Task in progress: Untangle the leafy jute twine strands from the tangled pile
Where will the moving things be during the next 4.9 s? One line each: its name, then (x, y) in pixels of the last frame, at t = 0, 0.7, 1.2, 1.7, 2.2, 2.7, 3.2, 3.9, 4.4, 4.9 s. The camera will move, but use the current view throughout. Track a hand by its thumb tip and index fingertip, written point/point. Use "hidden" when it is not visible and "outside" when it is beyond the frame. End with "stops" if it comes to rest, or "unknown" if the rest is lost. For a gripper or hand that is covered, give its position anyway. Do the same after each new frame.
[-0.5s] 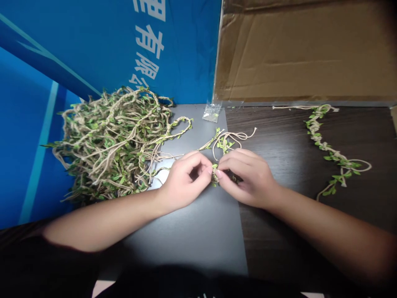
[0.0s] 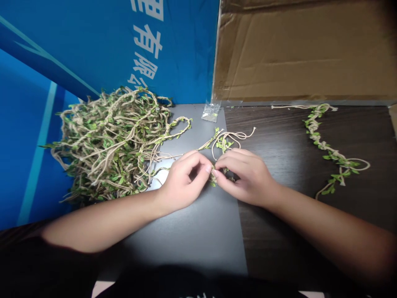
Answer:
right hand: (217, 172)/(217, 173) (218, 173)/(216, 173) (221, 173)/(219, 175) (215, 177)/(218, 175) (219, 171)/(211, 165) (218, 173)/(218, 174) (221, 174)/(220, 177) (221, 173)/(219, 175) (221, 173)/(213, 173) (221, 174)/(214, 173)

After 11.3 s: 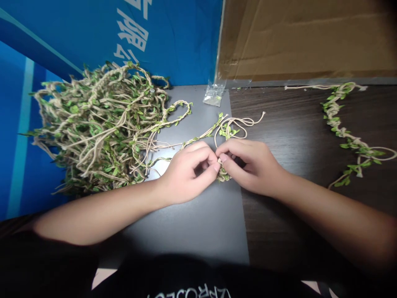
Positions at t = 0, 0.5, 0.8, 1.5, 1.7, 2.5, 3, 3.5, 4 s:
leafy jute twine strand: (221, 167) (221, 167) (223, 170) (224, 158) (223, 158) (223, 170) (215, 157) (224, 157) (213, 161)
left hand: (217, 167)/(216, 171) (218, 165)/(217, 170) (222, 166)/(217, 171) (230, 187)/(222, 174) (229, 189)/(220, 177) (219, 165)/(213, 167) (218, 162)/(217, 156) (222, 169)/(212, 171) (222, 166)/(213, 165)
right hand: (223, 160)/(218, 164) (222, 159)/(218, 163) (222, 160)/(217, 163) (231, 151)/(223, 152) (230, 146)/(225, 149) (211, 184)/(202, 146) (224, 159)/(215, 157) (237, 158)/(229, 156) (225, 165)/(208, 156)

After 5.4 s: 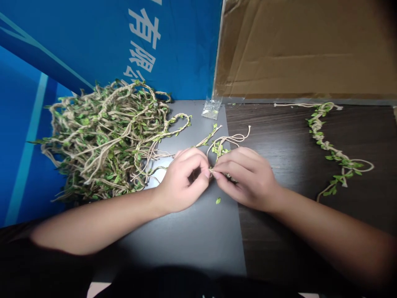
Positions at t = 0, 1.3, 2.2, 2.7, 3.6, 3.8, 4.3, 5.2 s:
left hand: (208, 172)/(207, 178) (209, 168)/(206, 176) (209, 168)/(206, 177) (208, 168)/(205, 176) (208, 167)/(206, 175) (208, 167)/(206, 175) (209, 166)/(209, 173) (206, 159)/(205, 168)
right hand: (218, 176)/(218, 176) (216, 177)/(212, 172) (217, 175)/(212, 173) (216, 171)/(215, 172) (220, 169)/(218, 172) (223, 171)/(221, 176) (213, 196)/(213, 194) (215, 171)/(221, 172)

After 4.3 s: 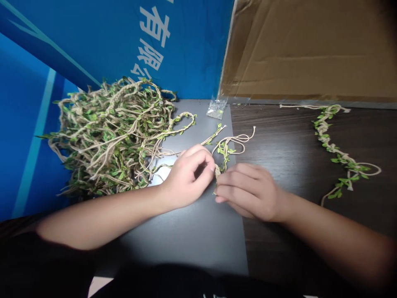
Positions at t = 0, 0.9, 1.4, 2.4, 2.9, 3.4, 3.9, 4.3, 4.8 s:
leafy jute twine strand: (220, 169) (218, 162) (217, 160) (217, 165) (213, 170) (213, 174) (214, 177) (214, 185) (231, 188)
left hand: (214, 165)/(214, 172) (211, 158)/(210, 167) (209, 157)/(208, 166) (212, 161)/(210, 168) (211, 159)/(209, 167) stops
right hand: (218, 195)/(217, 193) (220, 171)/(226, 171) (224, 168)/(226, 167) (217, 182)/(223, 182) (216, 219)/(205, 194) (228, 275)/(214, 212) (215, 219)/(207, 215) (216, 237)/(205, 225) unknown

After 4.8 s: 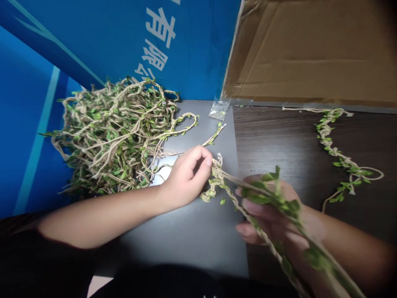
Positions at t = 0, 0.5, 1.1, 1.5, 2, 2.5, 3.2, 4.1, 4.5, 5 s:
leafy jute twine strand: (233, 189) (246, 158) (228, 155) (219, 162) (218, 166) (231, 155) (228, 156) (226, 171) (225, 167) (221, 167)
left hand: (211, 159)/(210, 167) (209, 157)/(207, 165) (215, 167)/(207, 169) (216, 166)/(210, 166) (219, 171)/(212, 172) (220, 171)/(215, 172) (204, 158)/(204, 144) (226, 180)/(223, 174) (221, 173)/(218, 173) (218, 170)/(210, 170)

